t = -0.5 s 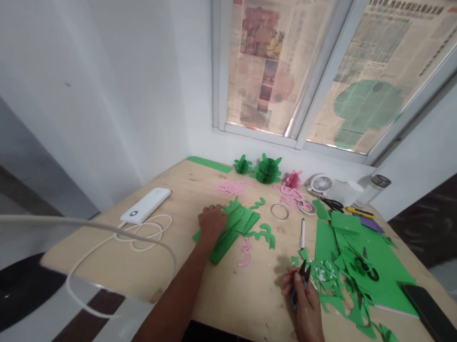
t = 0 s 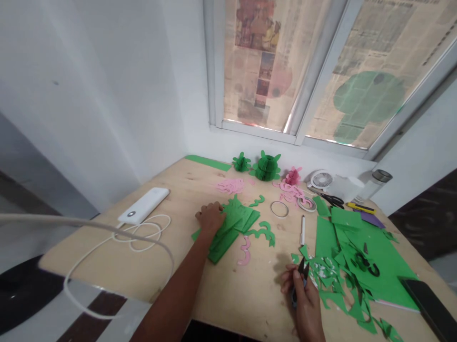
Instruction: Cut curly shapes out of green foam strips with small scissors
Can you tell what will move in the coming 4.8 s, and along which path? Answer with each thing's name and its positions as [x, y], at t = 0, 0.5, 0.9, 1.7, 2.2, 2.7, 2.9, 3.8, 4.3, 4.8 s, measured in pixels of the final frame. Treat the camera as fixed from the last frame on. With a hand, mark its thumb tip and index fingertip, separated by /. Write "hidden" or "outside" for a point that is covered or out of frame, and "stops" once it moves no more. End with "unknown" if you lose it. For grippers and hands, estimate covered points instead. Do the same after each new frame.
small scissors: [300, 281] [299, 278] [290, 255] [300, 234] [297, 236] [297, 235] [296, 236] [292, 235] [280, 239] [280, 242]
green foam strip with wavy outline: hidden [244, 212] [267, 236] [284, 235] [282, 234] [282, 235] [282, 235] [277, 234] [260, 211] [265, 214]
green curly foam cutout: [268, 232] [268, 232] [268, 232] [268, 232] [268, 232] [270, 229] [272, 220] [276, 231] [264, 210] [269, 214]
left hand: [221, 213]/[221, 212] [238, 214]/[231, 216] [263, 243]/[255, 244] [254, 233]/[255, 234] [263, 224]/[267, 224] [262, 225]/[264, 227] [260, 224]/[263, 224] [277, 234]/[270, 238] [268, 218]/[259, 220] [274, 221]/[272, 222]
right hand: [294, 272]/[287, 269] [295, 271]/[288, 269] [281, 246]/[277, 252] [287, 231]/[293, 239] [285, 231]/[290, 239] [285, 231]/[289, 238] [284, 231]/[288, 238] [280, 231]/[282, 237] [281, 229]/[271, 234] [281, 230]/[271, 234]

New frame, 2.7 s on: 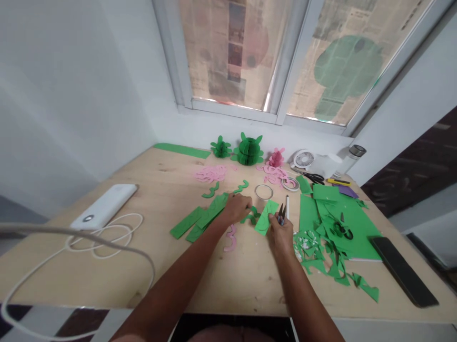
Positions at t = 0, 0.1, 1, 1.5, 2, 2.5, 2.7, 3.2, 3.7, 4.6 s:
small scissors: [281, 216] [281, 216] [276, 216] [265, 222] stops
green foam strip with wavy outline: [267, 218] [267, 218] [262, 217] [243, 197] [248, 199] [249, 202] stops
green curly foam cutout: [255, 213] [256, 204] [260, 215] [245, 195] [251, 198] stops
left hand: [247, 210]/[249, 211] [245, 209]/[247, 209] [261, 218]/[255, 222] [251, 204]/[242, 207] [258, 205]/[255, 207] [260, 205]/[258, 209] stops
right hand: [269, 213]/[274, 219] [269, 213]/[274, 219] [265, 214]/[268, 219] [265, 212]/[256, 218] [265, 213]/[256, 218] [265, 212]/[260, 223] stops

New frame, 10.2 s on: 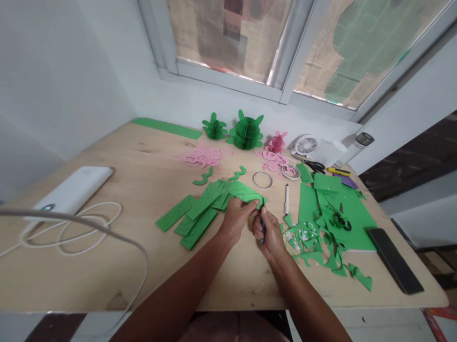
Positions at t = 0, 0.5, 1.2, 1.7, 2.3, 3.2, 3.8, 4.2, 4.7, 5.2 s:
left hand: [262, 200]/[256, 210] [262, 201]/[256, 209] [259, 200]/[254, 207] [258, 202]/[254, 207] stops
right hand: [263, 208]/[259, 222] [263, 208]/[257, 220] [261, 208]/[254, 220] [259, 209]/[255, 222] [259, 209]/[253, 221] [259, 210]/[252, 221] stops

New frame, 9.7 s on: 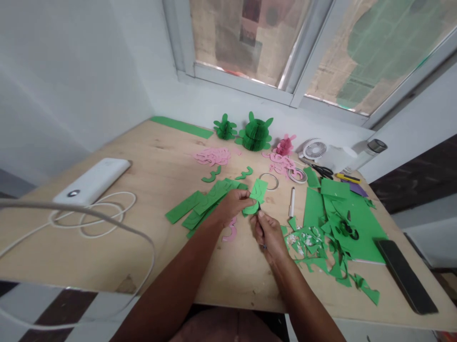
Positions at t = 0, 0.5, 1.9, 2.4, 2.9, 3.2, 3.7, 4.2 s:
small scissors: [260, 225] [260, 225] [257, 224] [256, 224] [256, 224] [256, 224] [258, 220] [277, 212]
green foam strip with wavy outline: [257, 195] [258, 196] [258, 199] [257, 199] [258, 199] [258, 200] [255, 194] [263, 202]
green curly foam cutout: [256, 199] [256, 200] [254, 203] [254, 204] [254, 204] [254, 204] [253, 200] [261, 207]
right hand: [259, 211]/[254, 225] [258, 211]/[252, 224] [257, 213]/[251, 227] [255, 213]/[249, 225] [254, 214]/[249, 226] [255, 214]/[250, 227] [259, 212]/[252, 223] [268, 210]/[266, 212]

